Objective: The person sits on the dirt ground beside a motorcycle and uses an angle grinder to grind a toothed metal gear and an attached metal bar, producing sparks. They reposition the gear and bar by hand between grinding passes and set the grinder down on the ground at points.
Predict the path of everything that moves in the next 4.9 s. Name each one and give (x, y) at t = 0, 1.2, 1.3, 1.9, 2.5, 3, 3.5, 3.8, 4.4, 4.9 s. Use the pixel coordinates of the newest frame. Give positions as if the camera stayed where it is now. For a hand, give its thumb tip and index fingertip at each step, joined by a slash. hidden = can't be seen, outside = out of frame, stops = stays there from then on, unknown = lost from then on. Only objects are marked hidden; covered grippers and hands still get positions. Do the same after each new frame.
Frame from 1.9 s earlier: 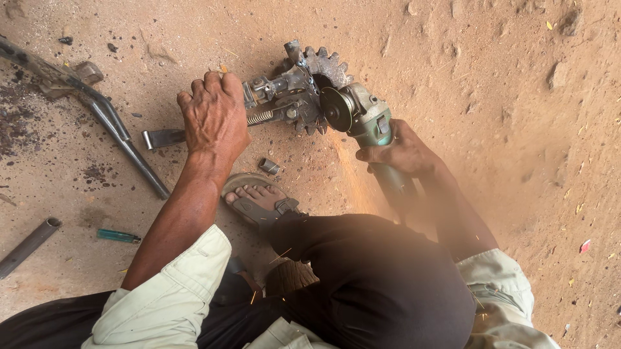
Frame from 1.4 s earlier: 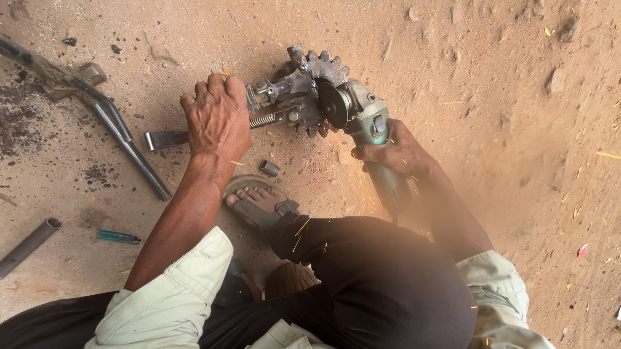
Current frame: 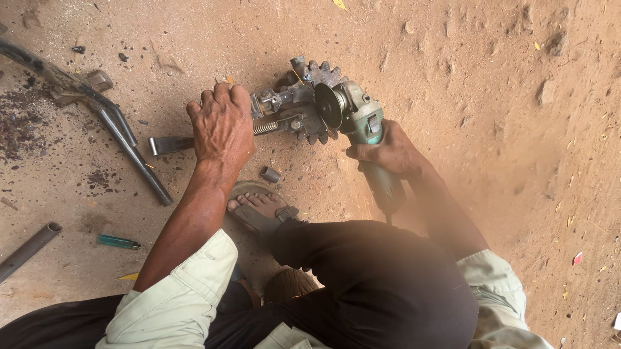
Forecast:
green angle grinder: (368, 140) (366, 136) (367, 138) (366, 136) (378, 157) (383, 166) (373, 162) (374, 160) (373, 155) (371, 151)
right hand: (350, 154)/(356, 137) (349, 151)/(357, 134) (349, 152)/(357, 136) (350, 152)/(357, 137) (404, 148)/(373, 159) (372, 176)/(381, 159) (359, 177)/(364, 156) (359, 176)/(364, 154) (359, 171)/(363, 150) (355, 166)/(360, 146)

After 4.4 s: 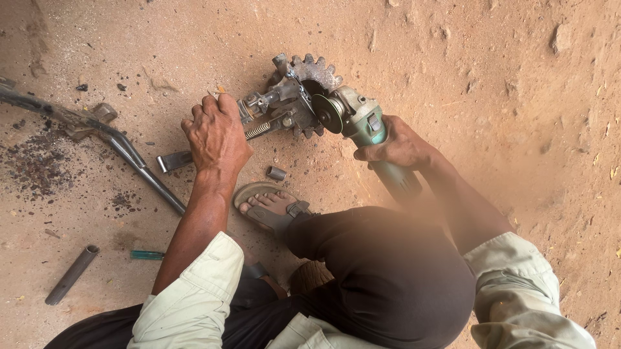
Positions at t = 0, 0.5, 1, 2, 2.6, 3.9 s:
green angle grinder: (372, 139) (368, 135) (364, 129) (369, 132) (360, 120) (358, 118)
right hand: (358, 157)/(361, 135) (353, 153)/(357, 132) (350, 147)/(354, 125) (354, 152)/(357, 129) (345, 138)/(352, 112) (344, 137)/(351, 111)

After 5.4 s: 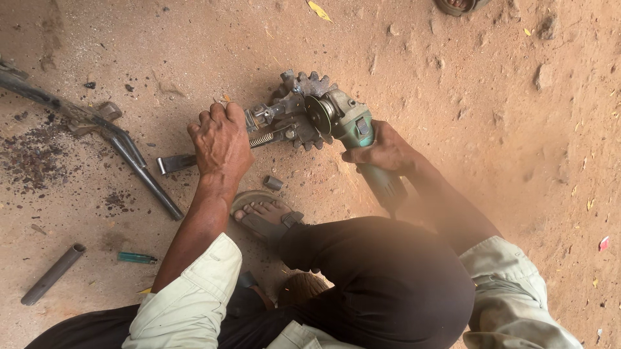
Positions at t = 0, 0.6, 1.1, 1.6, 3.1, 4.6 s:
green angle grinder: (361, 142) (364, 150) (364, 148) (356, 136) (357, 138) (365, 157)
right hand: (344, 158)/(353, 136) (350, 167)/(355, 143) (349, 163)/(364, 136) (342, 153)/(348, 130) (343, 156)/(351, 130) (352, 172)/(361, 145)

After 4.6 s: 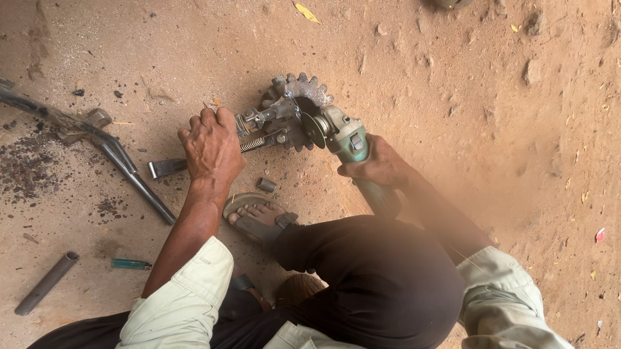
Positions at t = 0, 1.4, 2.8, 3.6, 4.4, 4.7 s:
green angle grinder: (356, 156) (387, 165) (386, 175) stops
metal kickstand bar with spring and footrest bracket: (244, 131) (250, 125) (266, 103) (293, 107) (473, 132) (320, 150)
left hand: (234, 146)/(223, 119) (234, 98)/(231, 81) (259, 132)/(244, 121) (237, 115)/(285, 135) (223, 187)/(251, 188) (179, 194)/(218, 187)
right hand: (343, 171)/(352, 145) (375, 152)/(367, 157) (313, 135)/(300, 156) (324, 143)/(312, 179) (519, 208)/(523, 199) (327, 181)/(329, 157)

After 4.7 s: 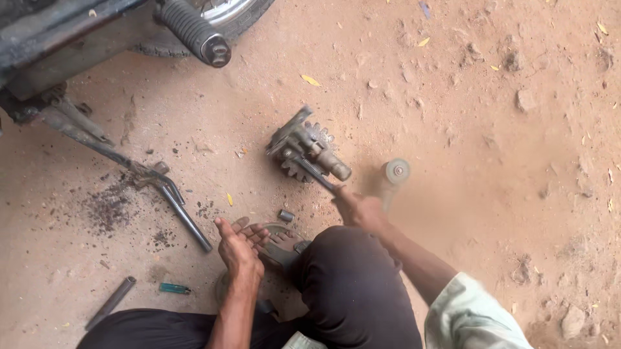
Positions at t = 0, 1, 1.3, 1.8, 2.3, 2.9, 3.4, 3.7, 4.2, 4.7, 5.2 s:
green angle grinder: (390, 190) (390, 190) (390, 190) (390, 190) (390, 190) (390, 190) (390, 190) (390, 190) (390, 190) (384, 192) (409, 224)
metal kickstand bar with spring and footrest bracket: (318, 171) (555, 106) (328, 167) (301, 166) (366, 127) (321, 170) (316, 181) (312, 178) (312, 180) (282, 176) (278, 173)
left hand: (215, 219)/(246, 217) (239, 213)/(255, 216) (236, 215)/(257, 219) (282, 210)/(273, 212) (276, 211)/(268, 215) (285, 211)/(271, 220) (339, 194)/(336, 186) (331, 197)/(337, 194) (335, 192)/(330, 196) (266, 193)/(261, 185) (257, 191)/(256, 176)
right hand: (327, 194)/(327, 175) (582, 211)/(567, 206) (350, 177)/(357, 187) (320, 198)/(336, 207) (410, 184)/(406, 188) (338, 210)/(347, 214) (302, 224)/(304, 214) (291, 227)/(294, 214) (315, 237)/(314, 232) (363, 197)/(369, 201) (394, 233)/(388, 232)

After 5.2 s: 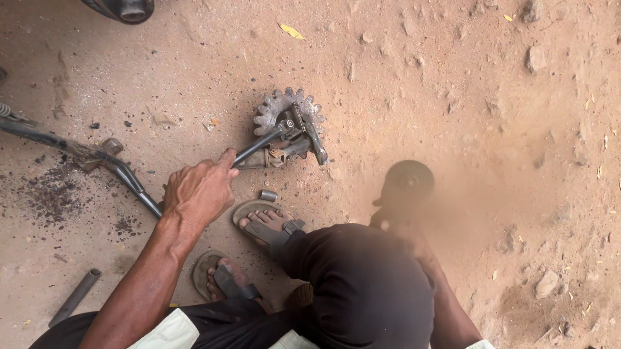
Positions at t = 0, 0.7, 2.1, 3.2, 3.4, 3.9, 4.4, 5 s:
green angle grinder: (404, 211) (378, 181) (347, 150) (345, 152) (346, 149) (348, 148) (348, 149) (362, 143)
metal kickstand bar with spring and footrest bracket: (254, 152) (253, 154) (257, 162) (257, 162) (258, 160) (260, 158) (264, 159) (264, 161)
left hand: (231, 175)/(229, 156) (233, 178)/(234, 153) (242, 181)/(241, 155) (240, 180)/(240, 153) (240, 179)/(241, 157) stops
right hand: (386, 218)/(378, 213) (397, 185)/(386, 180) (339, 165)/(349, 144) (335, 163)/(342, 139) (337, 159)/(343, 134) (335, 156)/(344, 134) (336, 162)/(347, 136) (349, 159)/(359, 137)

